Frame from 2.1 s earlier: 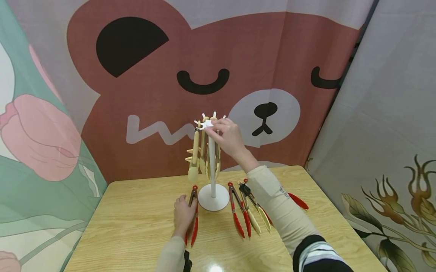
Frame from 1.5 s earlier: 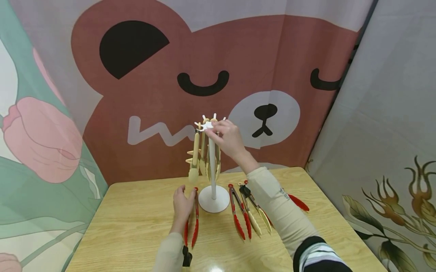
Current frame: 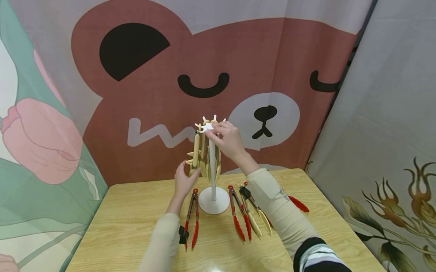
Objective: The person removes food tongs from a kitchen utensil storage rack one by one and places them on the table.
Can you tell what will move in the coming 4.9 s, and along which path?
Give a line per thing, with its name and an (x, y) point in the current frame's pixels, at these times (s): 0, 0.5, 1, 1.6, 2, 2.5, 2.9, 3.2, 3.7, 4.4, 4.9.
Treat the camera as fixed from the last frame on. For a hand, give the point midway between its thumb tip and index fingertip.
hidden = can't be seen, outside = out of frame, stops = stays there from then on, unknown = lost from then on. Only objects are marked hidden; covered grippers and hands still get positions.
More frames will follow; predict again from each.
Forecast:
cream-yellow food tongs: (196, 156) (196, 156) (196, 156) (195, 157) (194, 156) (193, 156) (192, 156) (192, 154) (188, 153) (184, 157) (181, 163)
left hand: (195, 164) (194, 158) (197, 156) (198, 159) (195, 162) (194, 163) (193, 162) (193, 161) (189, 159) (185, 164) (181, 172)

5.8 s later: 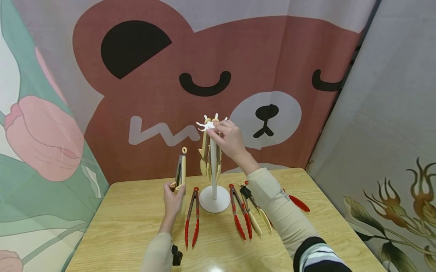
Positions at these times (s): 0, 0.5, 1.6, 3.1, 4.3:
cream-yellow food tongs: (181, 176) (180, 184) (179, 200) (179, 213) (178, 214)
left hand: (181, 185) (182, 190) (179, 203) (180, 212) (181, 213)

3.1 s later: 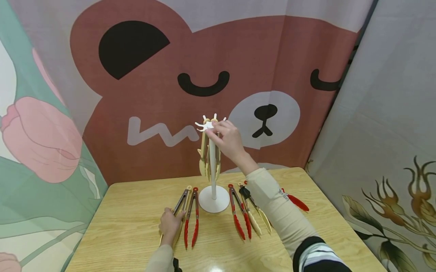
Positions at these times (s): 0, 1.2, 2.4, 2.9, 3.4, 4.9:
left hand: (179, 212) (180, 213) (181, 204) (187, 198) (191, 190) (197, 191)

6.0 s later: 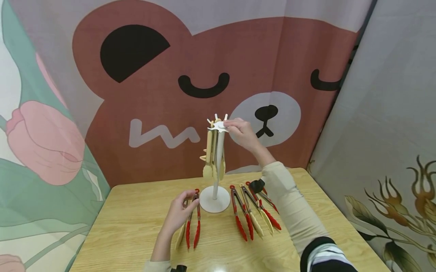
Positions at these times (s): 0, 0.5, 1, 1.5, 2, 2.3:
cream-yellow food tongs: (210, 154) (210, 155) (210, 155) (214, 156) (217, 157) (218, 158)

